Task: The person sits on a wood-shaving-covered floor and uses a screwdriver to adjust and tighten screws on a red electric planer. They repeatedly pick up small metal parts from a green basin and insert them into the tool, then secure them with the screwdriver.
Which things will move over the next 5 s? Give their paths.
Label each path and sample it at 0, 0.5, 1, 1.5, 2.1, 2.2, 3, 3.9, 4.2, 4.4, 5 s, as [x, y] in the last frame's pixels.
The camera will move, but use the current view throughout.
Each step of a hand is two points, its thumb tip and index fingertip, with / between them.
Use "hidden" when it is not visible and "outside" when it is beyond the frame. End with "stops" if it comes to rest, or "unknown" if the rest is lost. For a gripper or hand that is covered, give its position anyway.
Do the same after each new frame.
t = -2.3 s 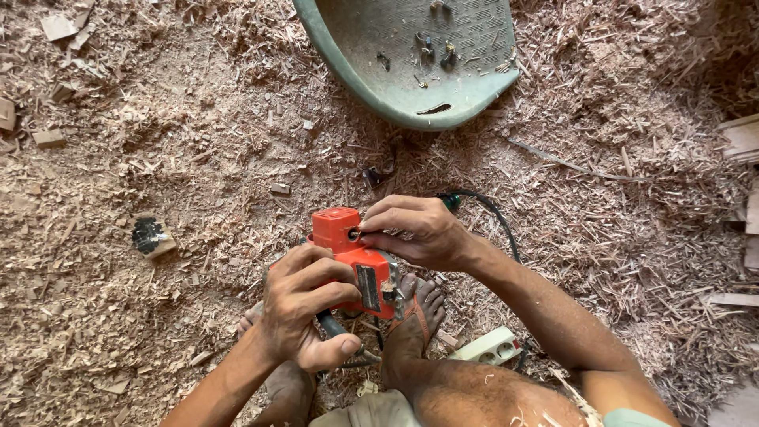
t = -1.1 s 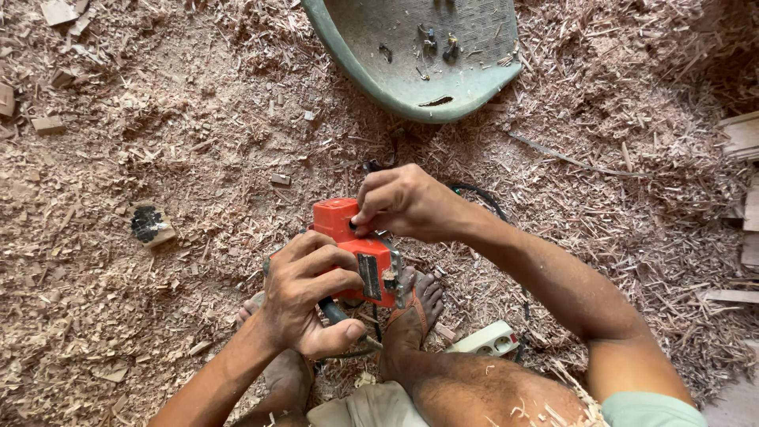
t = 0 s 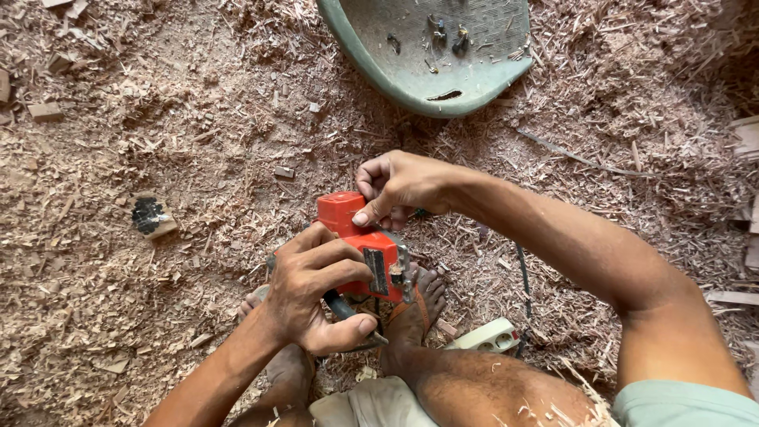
red electric planer: [362, 250] [352, 257] [357, 258] [353, 264] [353, 264] [353, 262] [350, 264] [348, 266] [347, 263] [344, 261] [341, 256]
green-handled screwdriver: [420, 213] [420, 213] [420, 213] [420, 213] [417, 219] [418, 217] [445, 196] stops
small black screw cap: [353, 223] [350, 225] [352, 225] [351, 234] [352, 234] [352, 232] [348, 234] [342, 234] stops
left hand: [366, 322]/[361, 279] [337, 228]/[324, 202] [350, 232]/[331, 211] [356, 241]/[327, 219] [341, 242]/[328, 217] [339, 241]/[328, 216] [337, 237]/[324, 212] [330, 232]/[321, 219] [331, 231]/[322, 216] [333, 232]/[325, 215] [333, 235]/[328, 210]
right hand: [361, 220]/[377, 197] [357, 225]/[366, 215] [362, 237]/[358, 197] [360, 242]/[348, 183] [422, 211]/[419, 204] [420, 210]/[418, 203] [376, 239]/[358, 231] [368, 241]/[349, 234] [372, 242]/[350, 231] [368, 246]/[346, 235] [366, 240]/[346, 236]

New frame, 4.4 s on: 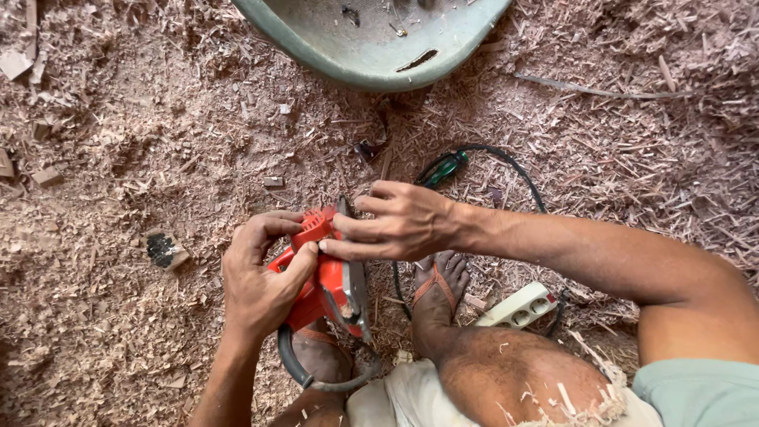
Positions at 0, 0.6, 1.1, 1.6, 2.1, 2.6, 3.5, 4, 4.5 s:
green-handled screwdriver: [433, 176] [433, 176] [417, 183] [422, 186] [418, 241] [394, 250] [339, 276] [344, 255] [345, 254]
small black screw cap: [320, 242] [317, 242] [314, 242] [317, 244] [313, 245] [312, 240] [309, 240] stops
left hand: [308, 245]/[297, 228] [307, 249]/[298, 223] [306, 252]/[295, 223] [308, 258]/[231, 172] [308, 256]/[224, 175] [307, 253]/[225, 173] [304, 249]/[235, 181] [294, 251]/[243, 180] [292, 250]/[245, 181]
right hand: [354, 249]/[324, 245] [347, 245]/[315, 252] [432, 179]/[432, 170] [427, 183]/[428, 170] [450, 264]/[432, 235] [447, 264]/[404, 255] [393, 328]/[405, 292] [406, 272]/[356, 238] [408, 268]/[348, 234]

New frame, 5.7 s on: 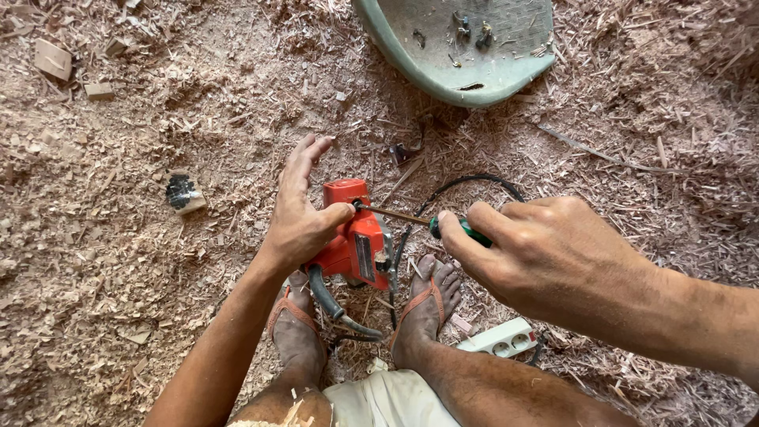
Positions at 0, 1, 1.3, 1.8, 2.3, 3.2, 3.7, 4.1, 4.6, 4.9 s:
red electric planer: [355, 237] [352, 238] [351, 237] [356, 233] [352, 236] [348, 234] [347, 233] [339, 241] [342, 234] [348, 240]
green-handled screwdriver: [436, 225] [431, 238] [425, 223] [414, 204] [410, 197] [400, 210] [400, 208] [403, 209] [404, 220] [416, 220]
small black screw cap: [357, 205] [354, 206] [354, 204] [355, 200] [352, 203] [348, 202] [348, 200] [340, 212] [344, 202] [357, 209]
left hand: [344, 213]/[326, 141] [338, 210]/[320, 141] [339, 206]/[319, 142] [321, 192]/[315, 174] [320, 195]/[314, 175] [303, 196]/[302, 181] [296, 236]/[309, 228] [290, 273]/[323, 258] [298, 251]/[321, 245] [310, 257]/[329, 250]
right hand: [491, 249]/[444, 221] [484, 272]/[438, 239] [475, 248]/[439, 226] [456, 212]/[454, 188] [445, 221]/[445, 175] [445, 249]/[426, 213] [424, 241]/[432, 205] [434, 223]/[457, 196] [449, 262]/[429, 230] [455, 261]/[443, 220]

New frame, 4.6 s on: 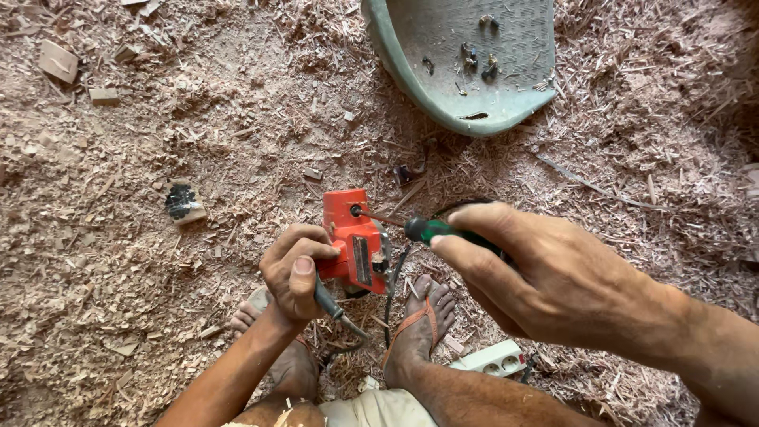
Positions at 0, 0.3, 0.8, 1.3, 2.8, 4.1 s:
red electric planer: [352, 242] [358, 248] [368, 243] [382, 240] [384, 240] [390, 242]
green-handled screwdriver: [419, 229] [430, 230] [452, 247] [474, 256] [473, 240] [482, 248]
small black screw cap: [356, 210] [368, 217] [383, 215] [398, 213] [401, 213] [408, 216]
left hand: [310, 257]/[331, 252] [322, 264]/[339, 257] [338, 256]/[351, 250] [355, 254]/[360, 251] [350, 239]/[356, 241] [361, 242]/[365, 244]
right hand: [462, 272]/[443, 240] [468, 271]/[457, 231] [498, 297]/[491, 255] [529, 286]/[483, 248] [522, 286]/[503, 255] [515, 276]/[499, 237]

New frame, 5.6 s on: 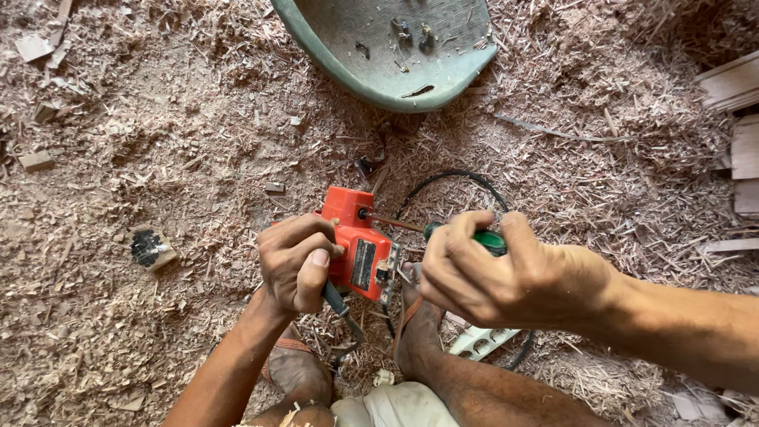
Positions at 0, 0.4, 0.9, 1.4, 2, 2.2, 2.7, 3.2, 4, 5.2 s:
green-handled screwdriver: [434, 232] [435, 225] [429, 229] [426, 229] [428, 227] [427, 229] [427, 217] [440, 216] [430, 224] [432, 231]
right hand: [431, 272]/[471, 235] [458, 239]/[499, 229] [465, 252]/[452, 236] [477, 277]/[462, 234] [457, 266]/[454, 211] [463, 260]/[455, 223] [456, 252]/[456, 203] [487, 223]/[493, 220] [469, 237]/[468, 210] [474, 250]/[461, 231]

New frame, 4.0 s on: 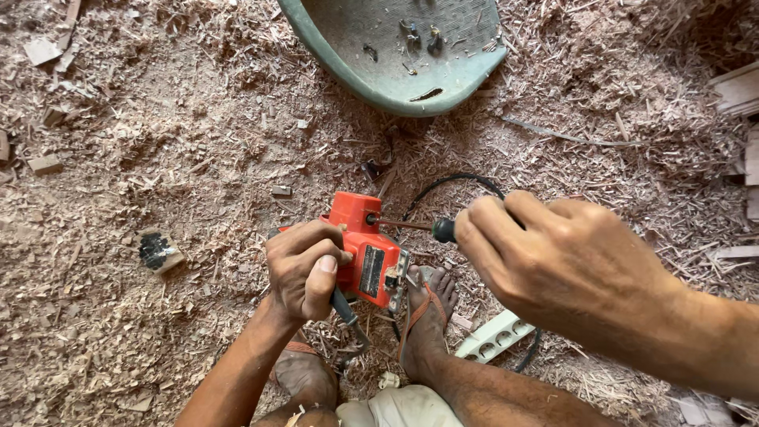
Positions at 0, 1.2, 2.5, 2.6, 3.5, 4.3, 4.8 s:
right hand: [484, 243]/[483, 215] [489, 256]/[475, 237] [466, 271]/[464, 202] [462, 262]/[461, 203] [468, 253]/[477, 198] [459, 262]/[469, 218] [480, 245]/[479, 227]

